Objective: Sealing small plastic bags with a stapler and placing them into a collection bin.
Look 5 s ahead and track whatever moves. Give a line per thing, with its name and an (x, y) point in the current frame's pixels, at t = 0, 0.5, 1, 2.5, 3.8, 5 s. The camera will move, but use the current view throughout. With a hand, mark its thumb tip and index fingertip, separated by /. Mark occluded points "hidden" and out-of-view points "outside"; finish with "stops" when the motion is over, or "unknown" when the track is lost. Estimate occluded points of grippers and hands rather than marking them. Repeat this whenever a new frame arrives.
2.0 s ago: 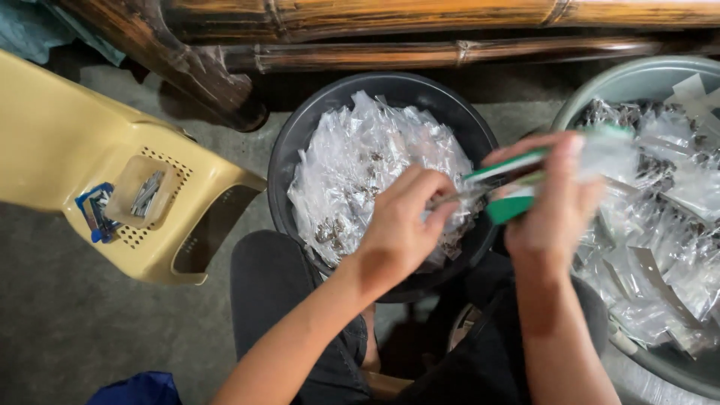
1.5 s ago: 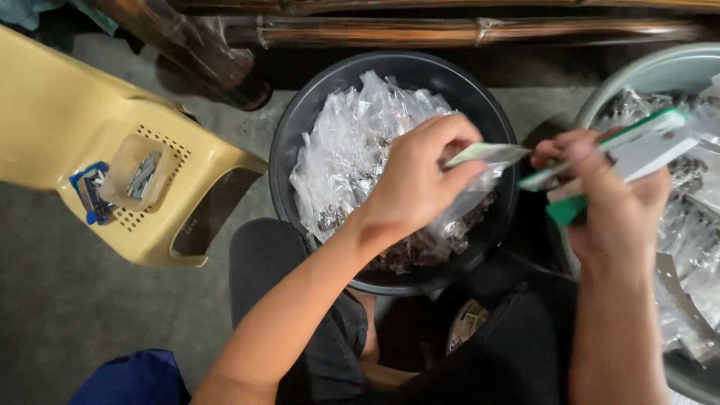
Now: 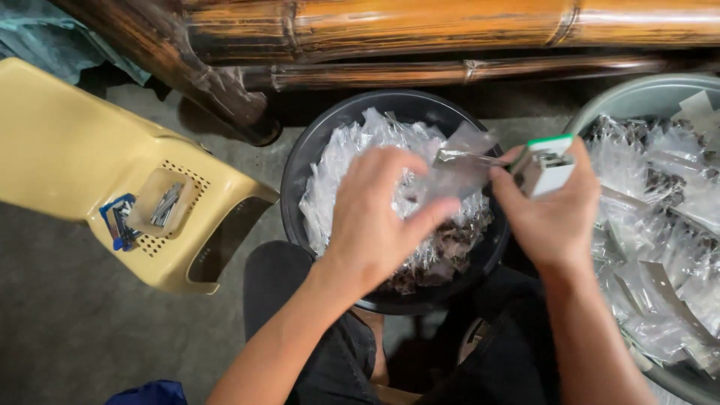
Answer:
green and white stapler: (543, 168) (566, 193) (520, 165) (601, 173) (574, 177) (532, 169)
bundle of small plastic bags on a header card: (461, 174) (474, 193) (464, 216) (509, 178) (457, 202) (446, 213)
left hand: (455, 204)/(427, 178) (470, 212)/(483, 180) (469, 208)/(462, 198) (418, 150)/(415, 159) (459, 197)/(450, 174) (438, 206)/(433, 205)
right hand: (498, 168)/(516, 157) (513, 196)/(550, 183) (520, 134)/(516, 161) (548, 173)/(574, 173) (537, 152)/(557, 145) (550, 141)/(503, 162)

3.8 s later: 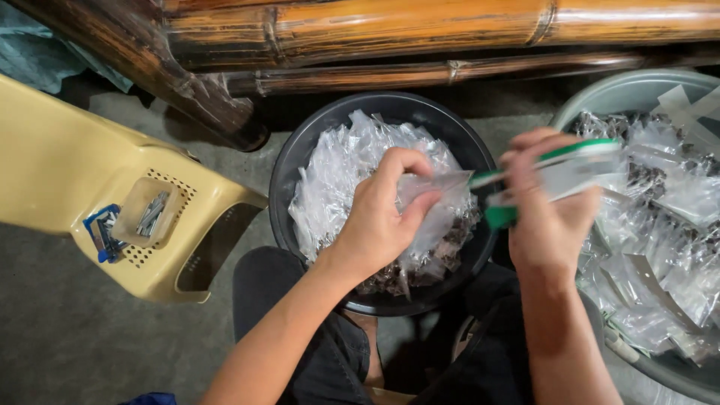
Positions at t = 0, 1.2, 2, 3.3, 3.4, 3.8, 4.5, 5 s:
green and white stapler: (549, 174) (509, 168) (501, 207) (477, 213) (503, 212) (678, 237) outside (582, 391)
bundle of small plastic bags on a header card: (439, 202) (431, 213) (443, 207) (446, 232) (449, 237) (530, 252) outside outside
left hand: (438, 197)/(428, 175) (421, 207)/(415, 206) (433, 198)/(408, 186) (453, 254)/(454, 153) (479, 268)/(444, 164) (441, 300)/(446, 263) (395, 297)/(398, 277) (385, 310)/(384, 293)
right hand: (513, 151)/(531, 144) (525, 140)/(481, 161) (457, 217)/(482, 204) (464, 236)/(476, 213) (478, 235)/(491, 209) (630, 241)/(651, 224) outside (573, 399)/outside

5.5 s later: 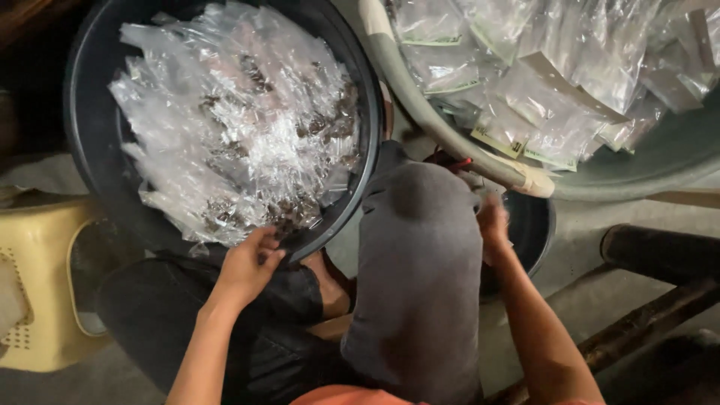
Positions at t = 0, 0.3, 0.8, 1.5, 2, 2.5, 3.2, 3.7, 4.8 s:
green and white stapler: (546, 231) (561, 242) (376, 191) (314, 84) (279, 69) (262, 145) (212, 152) (143, 178) (139, 189)
pale green header card with small plastic bags: hidden (514, 215) (244, 172) (276, 90) (217, 108) (182, 170) (134, 185) (5, 250) (63, 225)
small clear plastic bag: hidden hidden hidden hidden (129, 167) outside outside outside (65, 215)
left hand: (278, 253)/(274, 231) (286, 244)/(284, 216) (187, 270)/(196, 246) (203, 170)/(198, 183) (114, 147)/(110, 153) outside outside outside outside
right hand: (472, 207)/(478, 195) (536, 225)/(556, 222) (338, 196)/(357, 158) (289, 66)/(298, 45) (250, 98)/(243, 82) (219, 149)/(202, 132) (183, 173)/(170, 154) (114, 205)/(97, 181) (114, 214)/(99, 195)

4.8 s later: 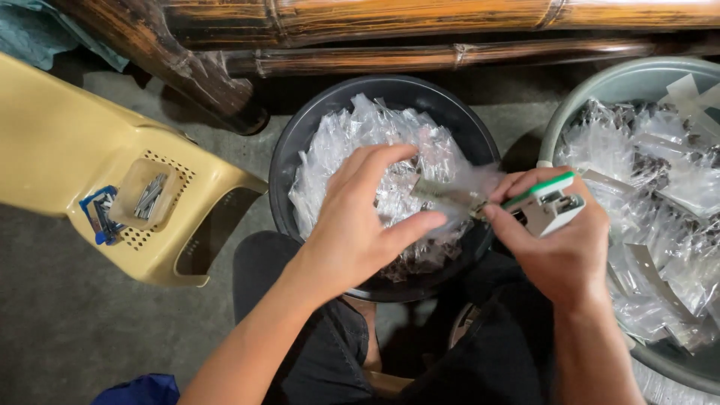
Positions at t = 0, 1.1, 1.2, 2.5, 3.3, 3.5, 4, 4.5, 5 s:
green and white stapler: (544, 204) (515, 156) (518, 157) (621, 158) (603, 166) (604, 161) (528, 164) (541, 157) (555, 175)
pale green header card with small plastic bags: (450, 197) (454, 204) (460, 205) (430, 143) (544, 150) (541, 150) (468, 168) (455, 159) (465, 178)
small clear plastic bag: hidden hidden hidden hidden hidden hidden (418, 117) (449, 142) (454, 184)
left hand: (444, 222)/(423, 159) (468, 206)/(458, 191) (474, 205)/(464, 192) (426, 146)/(431, 133) (403, 195)/(386, 196) (382, 209)/(383, 211) (403, 125)/(393, 144) (439, 164)/(418, 129) (452, 203)/(458, 164)
right hand: (487, 205)/(514, 196) (513, 118)/(507, 153) (521, 115)/(515, 150) (647, 150)/(639, 136) (579, 150)/(606, 141) (574, 149)/(606, 142) (491, 167)/(516, 156) (486, 155)/(501, 149) (501, 174)/(529, 163)

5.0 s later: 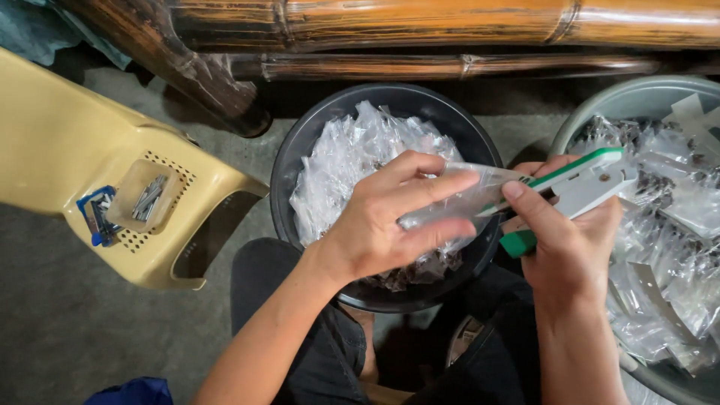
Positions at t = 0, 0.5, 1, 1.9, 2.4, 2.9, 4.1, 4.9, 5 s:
green and white stapler: (565, 191) (535, 155) (525, 162) (628, 190) (576, 180) (515, 169) (527, 145) (526, 171) (561, 174)
pale green header card with small plastic bags: (472, 191) (464, 204) (450, 207) (557, 160) (504, 178) (462, 170) (460, 203) (453, 213) (446, 204)
small clear plastic bag: hidden hidden hidden hidden (422, 159) (464, 145) hidden hidden hidden
left hand: (459, 217)/(468, 178) (470, 200)/(463, 195) (453, 199)/(448, 187) (405, 200)/(408, 220) (404, 158)/(397, 172) (462, 172)/(440, 172) (474, 203)/(468, 182) (449, 206)/(444, 198) (435, 196)/(423, 184)
right hand: (510, 188)/(538, 178) (545, 128)/(537, 145) (533, 131)/(529, 145) (592, 171)/(626, 161) (532, 182)/(558, 172) (475, 169)/(491, 164) (514, 120)/(517, 151) (533, 136)/(520, 154) (543, 152)/(531, 161)

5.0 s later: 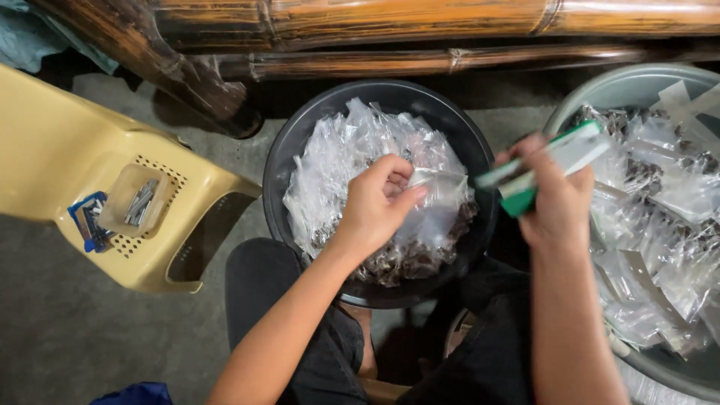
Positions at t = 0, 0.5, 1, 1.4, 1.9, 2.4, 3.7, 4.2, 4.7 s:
green and white stapler: (548, 163) (470, 198) (486, 190) (501, 196) (634, 162) (666, 212) hidden outside hidden
pale green header card with small plastic bags: (436, 197) (435, 193) (420, 216) (436, 235) (528, 214) (692, 176) hidden outside hidden
left hand: (425, 189)/(413, 177) (429, 203)/(421, 175) (429, 169)/(429, 132) (440, 221)/(446, 160) (435, 268)/(443, 251) (401, 281)/(404, 267) (382, 287)/(382, 276) (367, 293)/(368, 281) (381, 297)/(381, 284)
right hand: (529, 141)/(519, 151) (455, 204)/(471, 192) (462, 209)/(475, 196) (467, 214)/(492, 201) (604, 176)/(634, 154) (689, 232)/(687, 215) unknown

